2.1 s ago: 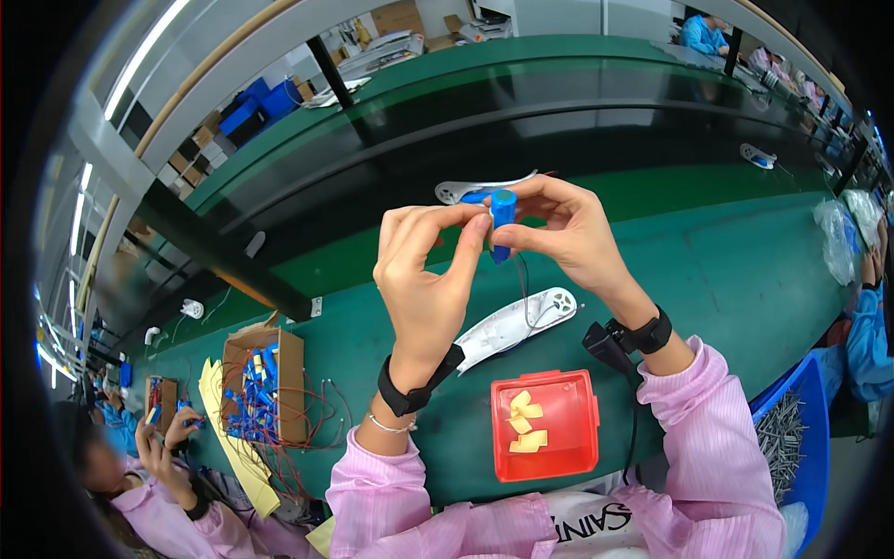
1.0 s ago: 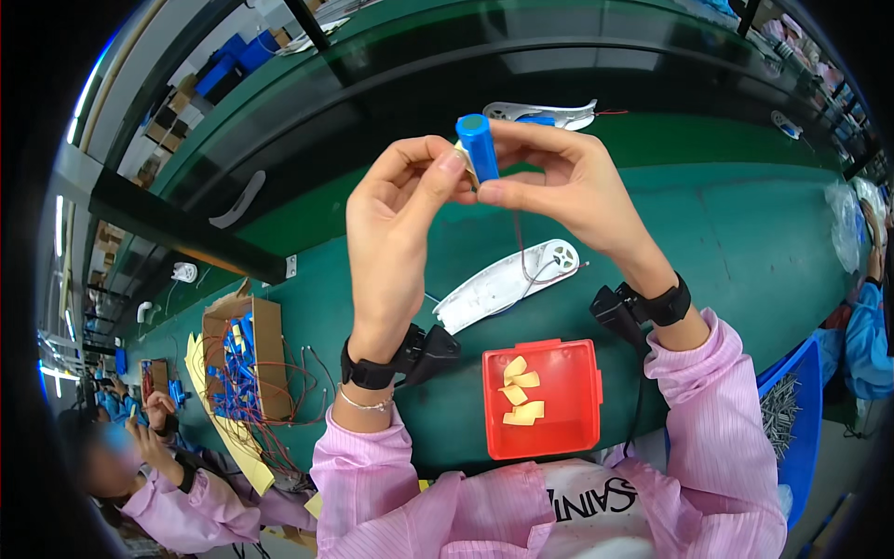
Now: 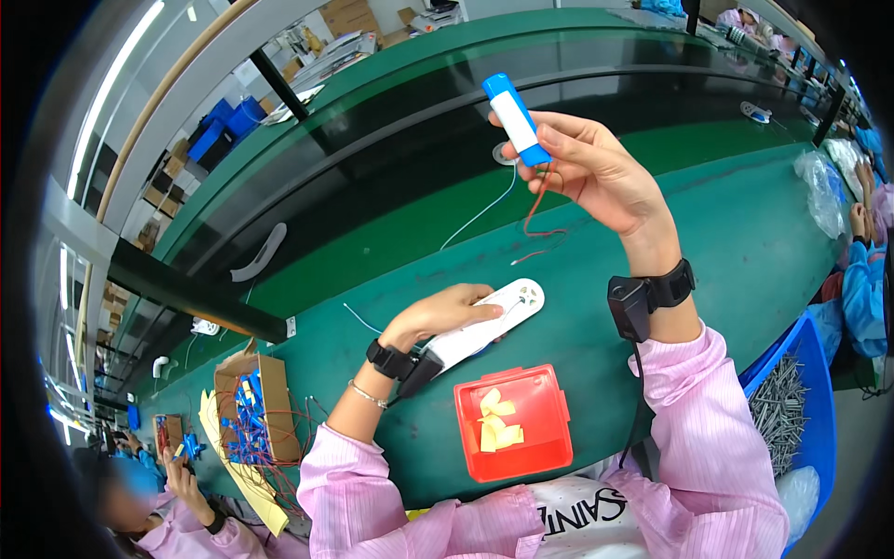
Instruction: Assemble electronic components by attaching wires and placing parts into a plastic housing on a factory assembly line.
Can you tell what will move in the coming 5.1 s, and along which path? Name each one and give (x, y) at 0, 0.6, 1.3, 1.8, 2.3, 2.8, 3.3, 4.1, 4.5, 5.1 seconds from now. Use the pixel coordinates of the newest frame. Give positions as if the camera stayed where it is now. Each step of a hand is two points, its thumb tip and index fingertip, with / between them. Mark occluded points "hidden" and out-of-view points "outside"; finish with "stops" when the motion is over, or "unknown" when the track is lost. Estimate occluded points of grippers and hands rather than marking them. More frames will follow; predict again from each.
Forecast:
blue battery with wires: (515, 122) (426, 204) (417, 213) (463, 210) (411, 182) hidden hidden hidden hidden hidden
blue battery with wires: hidden hidden hidden hidden hidden hidden (365, 259) (449, 188) (448, 190) (618, 80)
white curved plastic housing: (482, 323) (417, 201) (400, 207) (471, 199) (418, 195) (626, 108) stops
yellow tape backing strip: hidden hidden hidden hidden hidden hidden (356, 262) (437, 197) (408, 202) hidden
left hand: (502, 308)/(500, 308) (362, 208)/(400, 160) (357, 211)/(404, 162) (477, 216)/(460, 178) (425, 172)/(430, 171) (252, 383)/(243, 377) (368, 285)/(346, 266) (430, 203)/(426, 195) (375, 204)/(394, 195) (462, 186)/(450, 181)
right hand: (545, 131)/(502, 124) (443, 234)/(442, 200) (443, 246)/(431, 218) (465, 185)/(465, 162) (500, 175)/(521, 85) (503, 181)/(483, 160) (437, 256)/(417, 224) (457, 210)/(443, 181) (456, 186)/(436, 175) (622, 81)/(602, 70)

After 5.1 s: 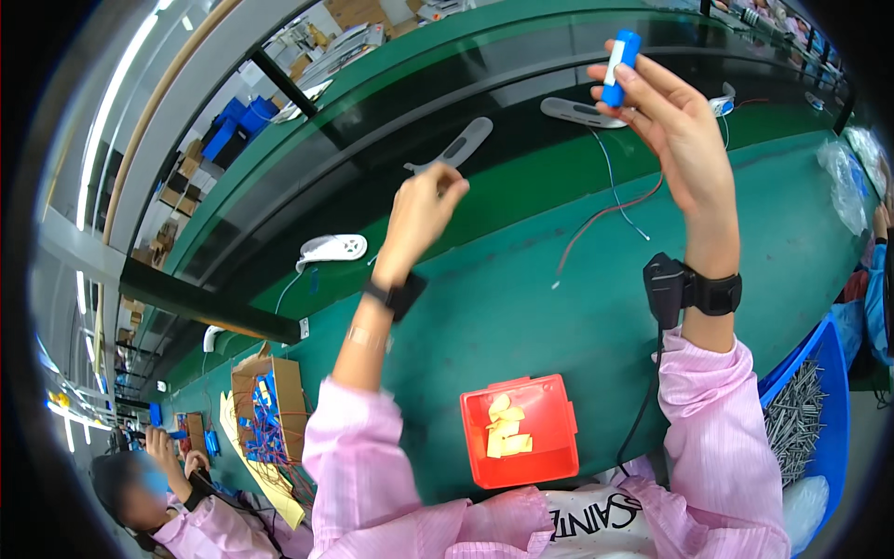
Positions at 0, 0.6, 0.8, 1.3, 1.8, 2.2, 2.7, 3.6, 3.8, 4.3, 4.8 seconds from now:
blue battery with wires: (620, 68) (525, 107) (448, 189) (436, 200) (436, 202) (413, 209) (461, 221) (357, 214) stops
white curved plastic housing: (458, 147) (451, 138) (440, 161) (441, 188) (439, 193) (419, 196) (484, 201) (359, 205) stops
white curved plastic housing: (332, 249) (332, 249) (332, 249) (332, 249) (332, 249) (332, 249) (332, 249) (507, 174) (468, 178) (424, 347) (424, 347)
left hand: (466, 185)/(455, 179) (432, 129)/(471, 137) (414, 174)/(454, 160) (411, 207)/(467, 184) (417, 212)/(462, 181) (399, 217)/(448, 189) (488, 211)/(480, 189) (490, 181)/(481, 172) (453, 191)/(450, 195) (315, 367)/(315, 369) (246, 359)/(242, 357)
right hand: (627, 69)/(605, 56) (530, 119)/(518, 98) (453, 201)/(452, 169) (445, 213)/(453, 194) (447, 213)/(455, 201) (440, 229)/(441, 217) (475, 172)/(477, 150) (567, 100)/(551, 106) (565, 96)/(547, 101) (542, 116)/(527, 118) (512, 144)/(502, 151)

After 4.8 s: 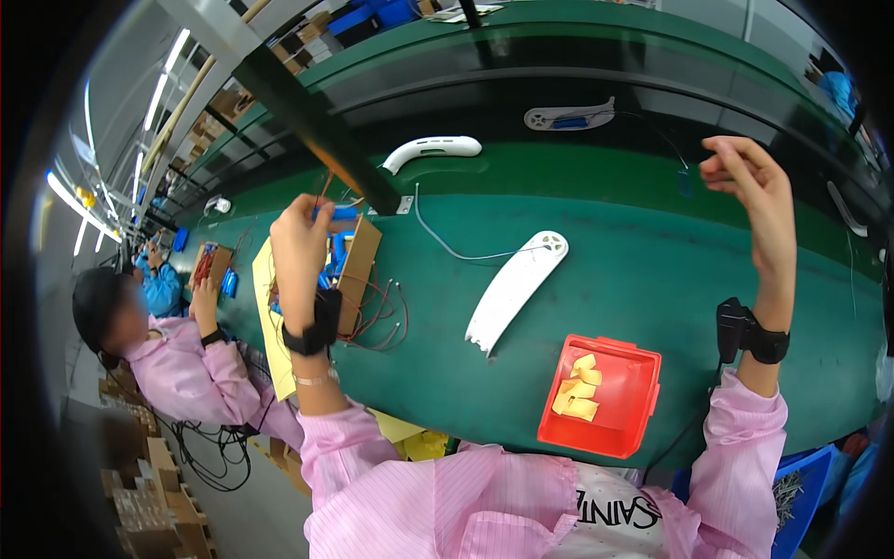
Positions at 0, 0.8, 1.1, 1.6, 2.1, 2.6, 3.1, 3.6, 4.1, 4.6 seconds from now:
blue battery with wires: (337, 215) (647, 159) (638, 162) (630, 163) (625, 147) (746, 122) (725, 112) (584, 150) (573, 173) (584, 171)
white curved plastic housing: (430, 148) (430, 148) (430, 148) (430, 148) (430, 148) (430, 148) (592, 138) (586, 154) (582, 144) (587, 152)
yellow tape backing strip: hidden (666, 152) (655, 157) (644, 154) (639, 145) (560, 390) (580, 417) stops
left hand: (328, 207)/(323, 204) (644, 154)/(649, 141) (638, 157)/(635, 144) (632, 153)/(626, 149) (625, 135)/(625, 138) (623, 325)/(625, 318) (602, 130)/(596, 122) (568, 81)/(628, 89) (556, 90)/(588, 73) (553, 91)/(595, 77)
right hand: (724, 145)/(706, 144) (678, 160)/(664, 133) (663, 166)/(655, 134) (658, 167)/(650, 136) (663, 170)/(646, 140) (778, 152)/(754, 129) (767, 143)/(746, 121) (631, 183)/(621, 156) (610, 207)/(609, 170) (626, 192)/(626, 162)

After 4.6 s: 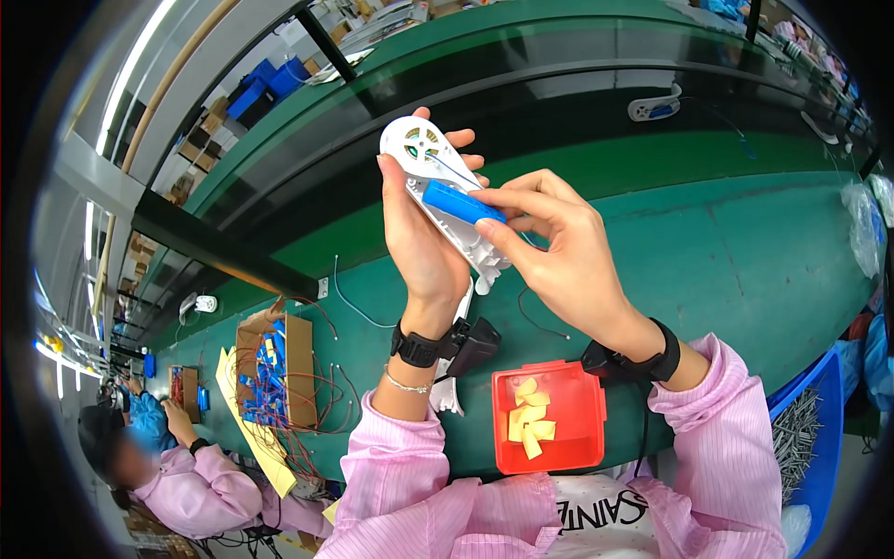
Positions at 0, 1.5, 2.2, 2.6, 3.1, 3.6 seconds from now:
blue battery with wires: (462, 205) (474, 204) (380, 183) hidden hidden hidden
blue battery with wires: hidden hidden hidden hidden (383, 242) (489, 203)
white curved plastic housing: (444, 196) (446, 190) (341, 217) stops
yellow tape backing strip: hidden hidden hidden hidden (367, 249) (482, 195)
left hand: (376, 160)/(426, 116) (405, 168)/(420, 176) (369, 217)/(366, 221) (273, 321)/(268, 333) (398, 261)/(401, 201) (478, 242)/(493, 217)
right hand: (487, 225)/(480, 193) (504, 230)/(492, 188) (533, 190)/(525, 164) (514, 219)/(503, 208) (499, 198)/(482, 205) (515, 182)/(482, 197)

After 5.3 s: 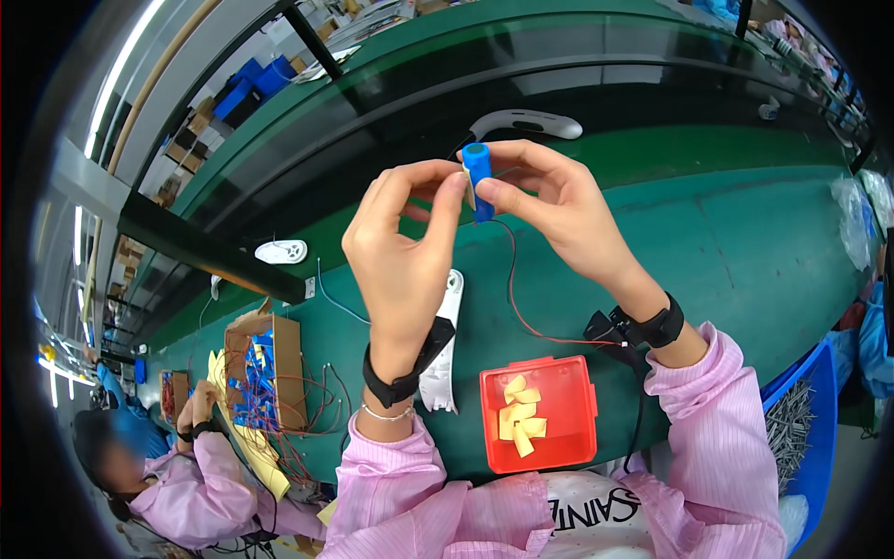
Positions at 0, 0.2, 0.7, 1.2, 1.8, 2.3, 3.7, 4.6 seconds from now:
blue battery with wires: (479, 180) (481, 177) (479, 184) (557, 110) (549, 118) (518, 145) (461, 201) (501, 160)
white curved plastic housing: (281, 252) (281, 252) (281, 252) (281, 252) (346, 224) (410, 150) (451, 178) (511, 141)
yellow tape backing strip: (469, 189) (470, 184) (465, 184) (495, 270) hidden hidden hidden hidden
left hand: (457, 181)/(451, 175) (458, 182)/(452, 176) (448, 181)/(454, 179) (492, 256)/(493, 257) (331, 218)/(336, 213) (385, 135)/(387, 144) (376, 167)/(462, 135) (506, 149)/(496, 123)
right hand: (488, 184)/(471, 151) (488, 188)/(475, 149) (492, 189)/(474, 153) (581, 105)/(549, 85) (570, 107)/(537, 101) (526, 151)/(503, 124) (486, 231)/(481, 193) (494, 186)/(491, 195)

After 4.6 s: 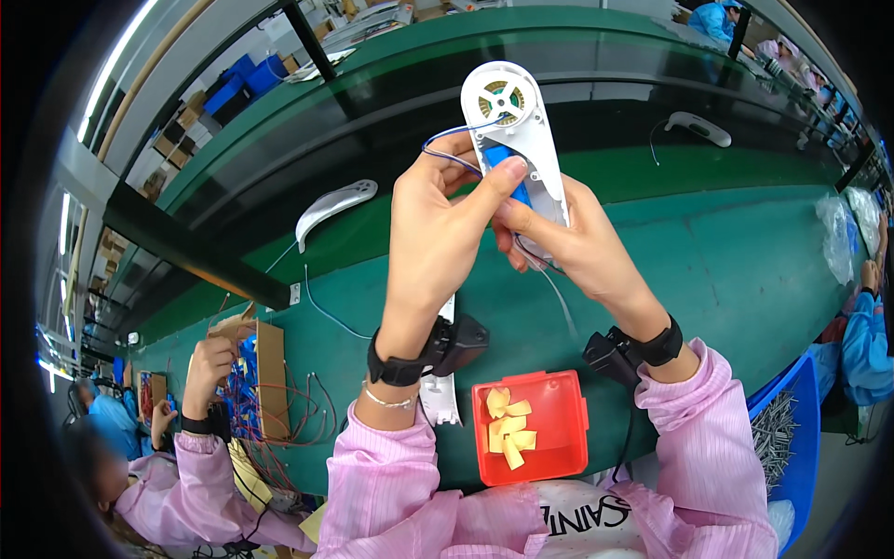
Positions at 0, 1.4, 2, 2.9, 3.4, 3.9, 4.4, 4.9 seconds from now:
blue battery with wires: hidden hidden (457, 310) (571, 131) (552, 142) (503, 178) (505, 176) (532, 159)
white curved plastic housing: (520, 157) (618, 120) stops
yellow tape backing strip: hidden hidden (459, 310) (567, 130) (544, 146) (490, 181) stops
left hand: (517, 165)/(504, 137) (260, 356)/(251, 331) (436, 329)/(458, 293) (460, 201)/(459, 193) (369, 240)/(383, 235) (479, 181)/(477, 172) (479, 175)/(477, 174) (457, 164)/(474, 162)
right hand: (501, 201)/(496, 209) (545, 171)/(526, 169) (501, 201)/(482, 209) (604, 134)/(545, 116) (564, 147)/(538, 131) (510, 197)/(498, 163) (513, 198)/(500, 153) (553, 172)/(521, 129)

